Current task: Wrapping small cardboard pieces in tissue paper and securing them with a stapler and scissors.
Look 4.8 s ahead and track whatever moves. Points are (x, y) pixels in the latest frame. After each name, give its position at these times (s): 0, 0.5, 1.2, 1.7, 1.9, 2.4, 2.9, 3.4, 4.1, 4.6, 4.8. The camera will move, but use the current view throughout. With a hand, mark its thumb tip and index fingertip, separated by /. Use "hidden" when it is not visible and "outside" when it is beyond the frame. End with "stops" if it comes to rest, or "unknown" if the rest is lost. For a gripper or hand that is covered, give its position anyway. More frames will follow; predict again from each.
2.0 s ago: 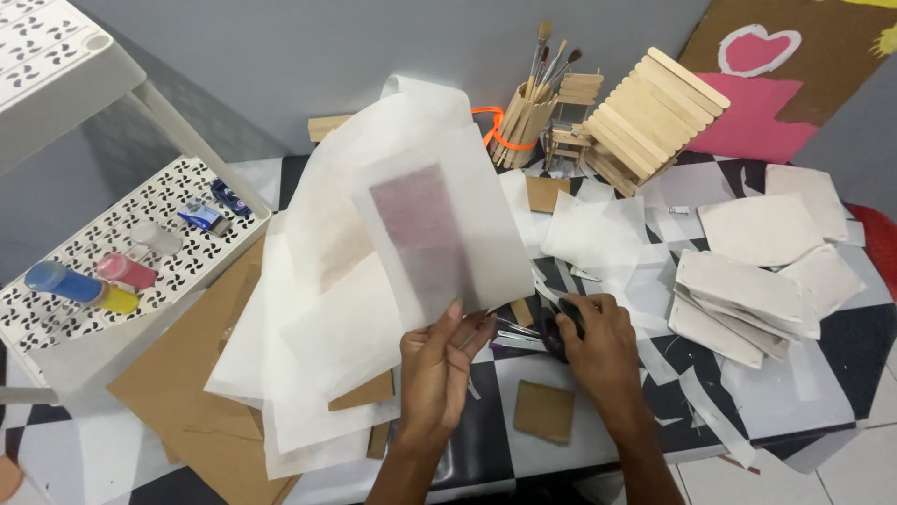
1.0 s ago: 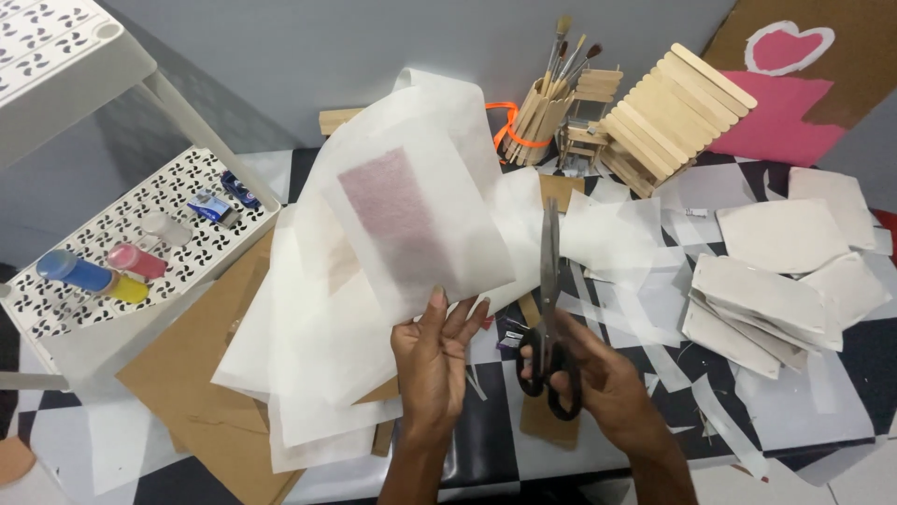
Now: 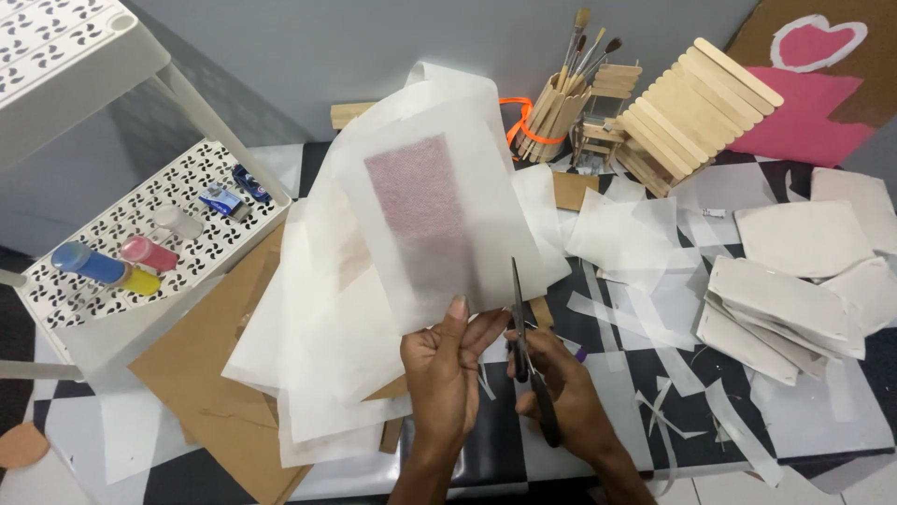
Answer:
pink cardboard piece wrapped in white tissue: (428, 222) (430, 221) (463, 228) (493, 238) (493, 239) (512, 250) (533, 266) (470, 267) (478, 311) (471, 305) (462, 297)
black-handled scissors: (524, 344) (516, 332) (531, 317) (549, 304) (550, 301) (566, 287) (593, 274) (599, 257) (607, 254) (598, 251) (596, 252)
left hand: (460, 302)/(473, 347) (458, 291)/(482, 304) (481, 301)/(500, 326) (507, 312)/(530, 315) (507, 315)/(530, 328) (518, 324)/(539, 318) (524, 336)/(543, 332) (449, 338)/(440, 320) (417, 328)/(418, 301) (402, 310)/(412, 281) (473, 329)/(468, 306)
right hand: (515, 406)/(504, 335) (503, 394)/(505, 337) (522, 379)/(511, 321) (539, 354)/(525, 313) (537, 355)/(526, 311) (542, 335)/(538, 294) (576, 311)/(566, 290) (574, 291)/(589, 245) (566, 314)/(571, 273) (551, 304)/(565, 273) (543, 300)/(561, 273)

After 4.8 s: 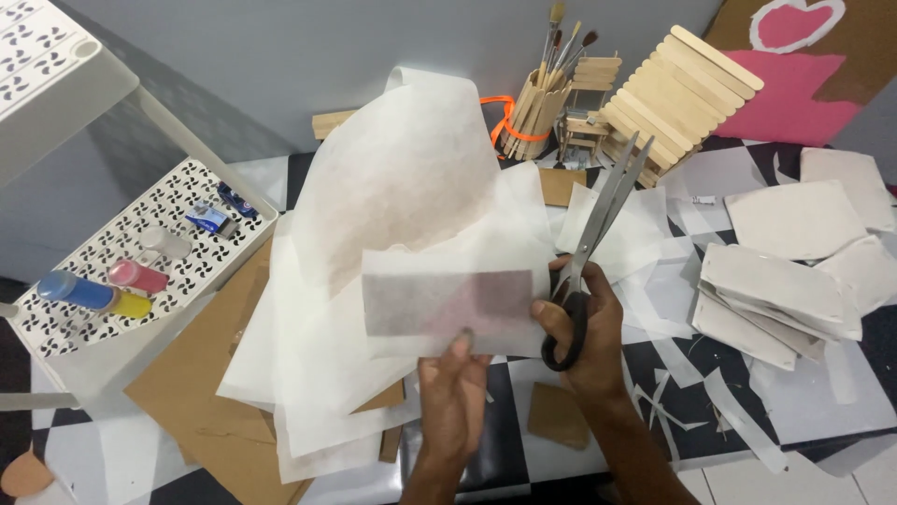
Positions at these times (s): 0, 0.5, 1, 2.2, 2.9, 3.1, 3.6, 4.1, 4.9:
pink cardboard piece wrapped in white tissue: (451, 303) (389, 274) (378, 283) (381, 278) (408, 281) (408, 281) (418, 279) (422, 280) (411, 279)
black-handled scissors: (583, 250) (535, 326) (517, 334) (513, 326) (526, 318) (526, 317) (530, 317) (530, 312) (557, 300)
left hand: (463, 335)/(458, 312) (438, 282)/(448, 308) (443, 286)/(452, 299) (440, 277)/(438, 265) (467, 285)/(470, 279) (469, 285)/(467, 274) (472, 287)/(455, 263) (478, 289)/(466, 269) (469, 299)/(444, 268)
right hand: (533, 301)/(550, 273) (519, 391)/(516, 331) (503, 396)/(501, 341) (504, 387)/(504, 344) (509, 376)/(511, 326) (508, 373)/(512, 326) (513, 372)/(517, 315) (516, 372)/(517, 311) (558, 364)/(539, 311)

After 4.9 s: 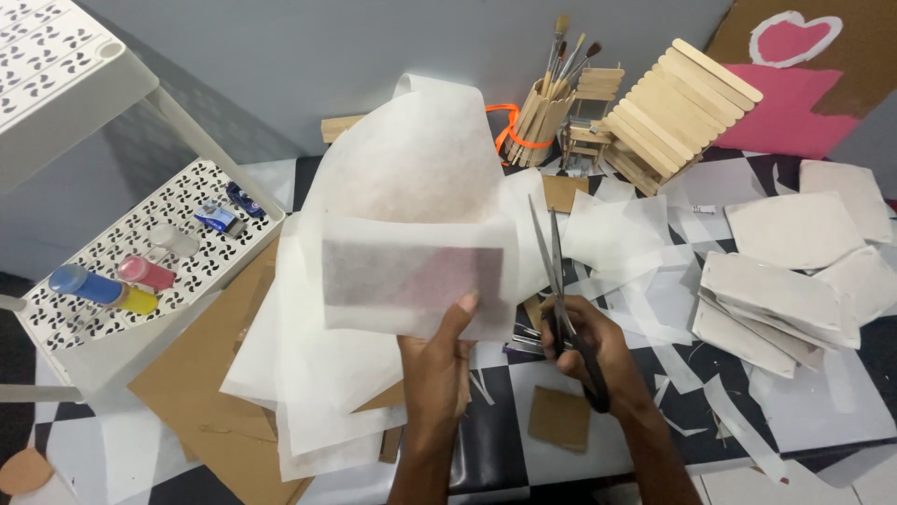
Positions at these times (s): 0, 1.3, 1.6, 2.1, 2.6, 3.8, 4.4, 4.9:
pink cardboard piece wrapped in white tissue: (416, 278) (406, 239) (437, 243) (429, 235) (457, 241) (470, 239) (449, 232) (459, 243)
black-handled scissors: (559, 302) (557, 287) (582, 282) (574, 283) (583, 301) stops
small purple metal stapler: (528, 341) (528, 341) (528, 341) (528, 341) (528, 341) (528, 341) (522, 346) (509, 341)
left hand: (473, 298)/(448, 268) (449, 303)/(453, 291) (471, 306)/(481, 309) (459, 300)/(463, 297) (474, 301)/(477, 293) (503, 308)/(489, 289) (477, 305)/(469, 297) (492, 313)/(481, 312)
right hand: (559, 364)/(541, 313) (549, 339)/(558, 299) (591, 336)/(604, 278) (563, 326)/(561, 298) (499, 316)/(495, 291) (514, 307)/(506, 285) (517, 357)/(530, 321) (508, 353)/(516, 321)

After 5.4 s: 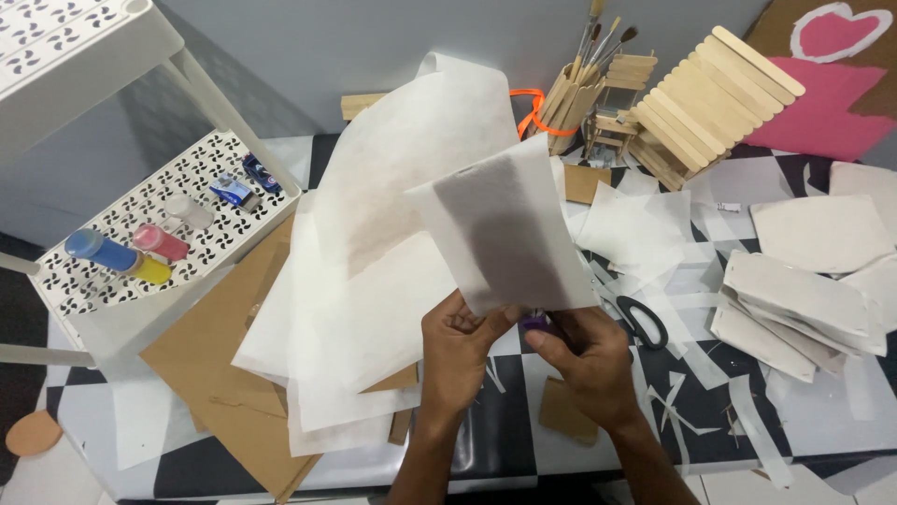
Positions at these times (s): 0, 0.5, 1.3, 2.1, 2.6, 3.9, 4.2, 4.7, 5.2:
pink cardboard piece wrapped in white tissue: (500, 231) (495, 234) (507, 237) (427, 259) stops
small purple metal stapler: (542, 324) (542, 328) (551, 325) (545, 307) (515, 312) (529, 324) (529, 325) (537, 325) (546, 310)
left hand: (520, 305)/(514, 293) (522, 304)/(517, 292) (527, 308)/(524, 296) (477, 307)/(448, 263) (519, 327)/(520, 315) (524, 330)/(526, 344) (527, 337)/(537, 318) (540, 343)/(539, 327) (480, 313)/(474, 292)
right hand: (534, 335)/(537, 314) (534, 343)/(541, 308) (538, 334)/(541, 313) (544, 288)/(517, 296) (526, 321)/(506, 289) (529, 331)/(521, 314) (543, 337)/(520, 315) (562, 320)/(560, 327) (619, 326)/(616, 311)

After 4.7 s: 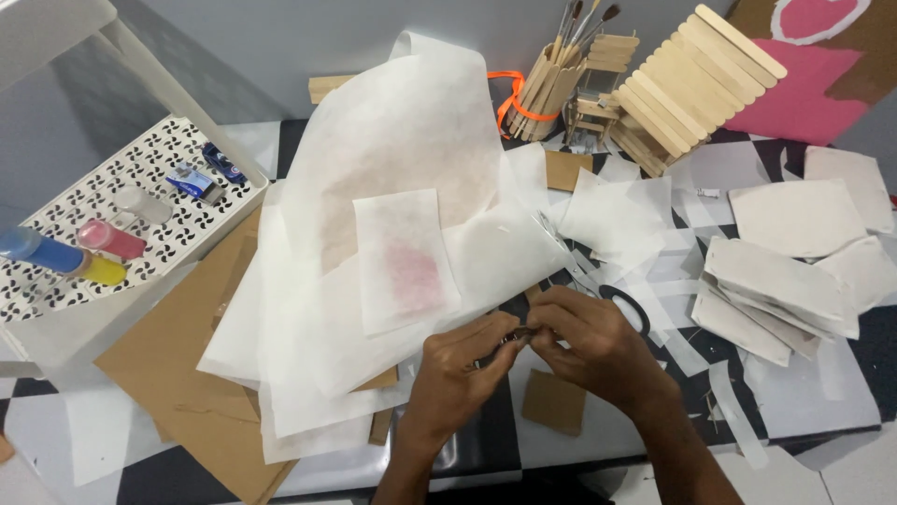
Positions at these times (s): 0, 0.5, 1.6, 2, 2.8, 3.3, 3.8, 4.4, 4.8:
small purple metal stapler: (514, 334) (522, 312) (491, 344) (489, 348) (476, 354) (473, 359) (480, 333) stops
left hand: (520, 339)/(520, 323) (458, 309)/(452, 288) (478, 300)/(504, 279) (478, 303)/(508, 295) (461, 300)/(486, 279) (449, 295)/(484, 283) (491, 312)/(505, 296) stops
right hand: (542, 315)/(541, 322) (600, 319)/(598, 303) (509, 309)/(489, 284) (500, 313)/(489, 315) (489, 345)/(485, 348) (491, 373)/(482, 371) (500, 341)/(494, 326) (583, 156)/(583, 158) (586, 153)/(583, 171)

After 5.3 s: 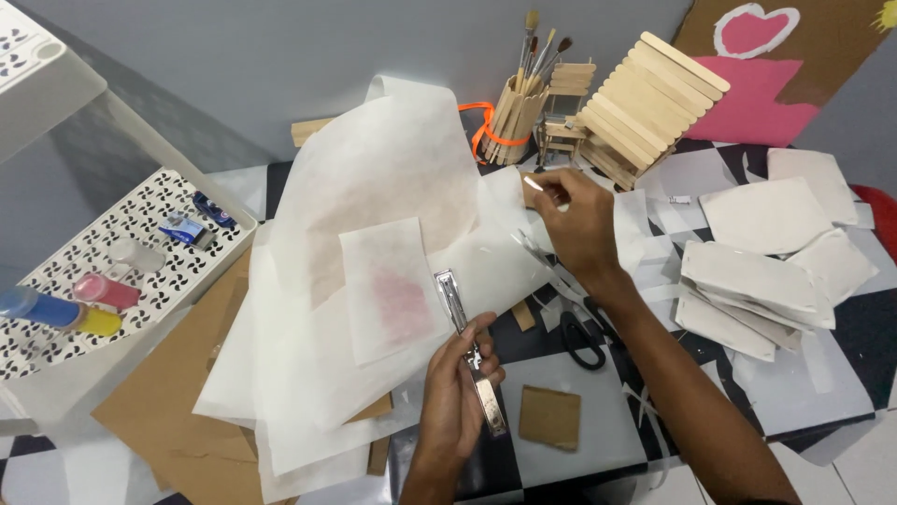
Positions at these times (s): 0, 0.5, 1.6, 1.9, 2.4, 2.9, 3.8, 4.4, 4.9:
small purple metal stapler: (469, 352) (473, 356) (483, 359) (483, 359) (484, 360) (493, 364) (485, 357) (471, 358) (477, 359)
small strip of staples: (534, 184) (485, 324) (478, 332) (478, 332) hidden hidden hidden hidden hidden
left hand: (470, 328)/(493, 315) (480, 336)/(489, 335) (493, 364)/(495, 349) (493, 365)/(496, 344) (496, 364)/(496, 349) (499, 363)/(520, 326) (476, 331)/(498, 338) (454, 329)/(475, 316) (459, 332)/(479, 324)
right hand: (535, 192)/(534, 181) (496, 319)/(484, 303) (481, 335)/(472, 323) (481, 335)/(472, 327) (488, 333)/(485, 278) (496, 297)/(487, 273) (489, 313)/(486, 305) (499, 421)/(479, 343) (514, 427)/(472, 389)

